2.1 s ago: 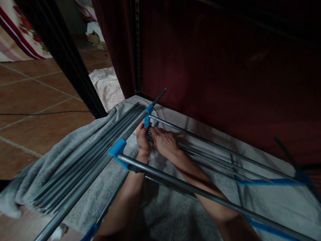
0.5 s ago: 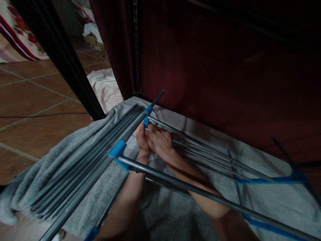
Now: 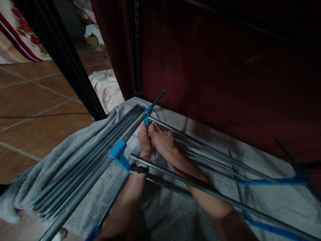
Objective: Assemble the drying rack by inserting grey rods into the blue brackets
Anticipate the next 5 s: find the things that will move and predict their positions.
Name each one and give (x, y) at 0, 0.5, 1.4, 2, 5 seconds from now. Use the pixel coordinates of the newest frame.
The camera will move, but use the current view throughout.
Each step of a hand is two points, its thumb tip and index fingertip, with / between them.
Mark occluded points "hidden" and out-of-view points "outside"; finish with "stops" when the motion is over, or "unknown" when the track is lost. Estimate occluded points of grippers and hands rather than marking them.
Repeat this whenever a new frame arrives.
drying rack frame with blue brackets: (195, 171) (194, 171) (194, 170) (194, 170) (187, 177)
left hand: (143, 124)/(151, 125) (144, 125)/(150, 128) (141, 127)/(148, 133) (143, 131)/(150, 136) (141, 133)/(149, 136)
right hand: (150, 129)/(150, 129) (149, 130)/(149, 130) (150, 132)/(149, 130) (152, 132)/(149, 130) (200, 165)/(198, 152)

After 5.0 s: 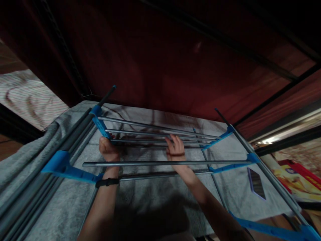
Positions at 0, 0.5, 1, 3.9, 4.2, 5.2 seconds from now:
drying rack frame with blue brackets: (160, 163) (164, 160) (164, 158) (159, 162) (157, 163) (168, 161)
left hand: (102, 140)/(112, 140) (123, 155)/(121, 150) (177, 190)/(184, 186) (109, 142)/(113, 138) (109, 141)/(113, 138) (134, 177)/(139, 165)
right hand: (170, 148)/(166, 139) (201, 163)/(203, 155) (210, 154)/(216, 149) (151, 144)/(150, 144) (150, 142)/(148, 144) (205, 153)/(208, 147)

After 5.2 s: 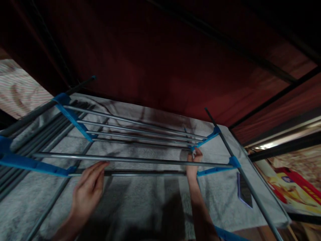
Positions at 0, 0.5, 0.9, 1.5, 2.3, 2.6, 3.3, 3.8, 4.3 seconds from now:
grey metal rod: (145, 125) (145, 125) (145, 125) (144, 120) (145, 120) (146, 120) (145, 120) (144, 125) (152, 124)
left hand: (103, 175)/(110, 163) (175, 161)/(185, 158) (184, 138)/(191, 133) (186, 130)/(190, 129) (184, 131)/(192, 129) (185, 130)/(192, 129) (185, 130)/(192, 129) (184, 132)/(190, 131) (185, 133)/(190, 133)
right hand: (190, 154)/(194, 148) (198, 142)/(202, 139) (199, 142)/(202, 141) (209, 135)/(210, 131) (208, 134)/(208, 130) (208, 134)/(208, 131) (207, 135)/(207, 132) stops

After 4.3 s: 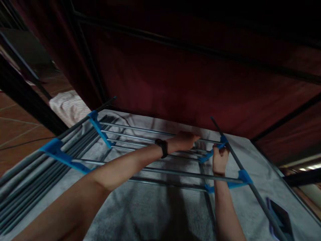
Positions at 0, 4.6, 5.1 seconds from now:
drying rack frame with blue brackets: (160, 171) (148, 167) (149, 166)
grey metal rod: (160, 133) (153, 134) (153, 134)
left hand: (192, 142)/(198, 142) (108, 119)/(107, 119) (106, 121)/(106, 118)
right hand: (216, 146)/(217, 144) (229, 141)/(216, 142) (221, 144)/(217, 141)

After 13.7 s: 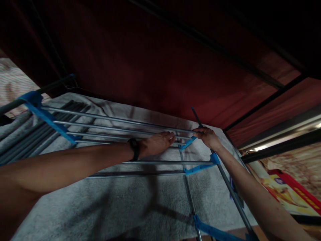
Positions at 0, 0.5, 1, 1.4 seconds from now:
left hand: (168, 143)/(175, 143) (174, 133)/(172, 132) (175, 131)/(172, 132) (175, 130)/(172, 131)
right hand: (193, 133)/(193, 131) (199, 132)/(197, 124) (201, 129)/(196, 128) (201, 130)/(197, 129)

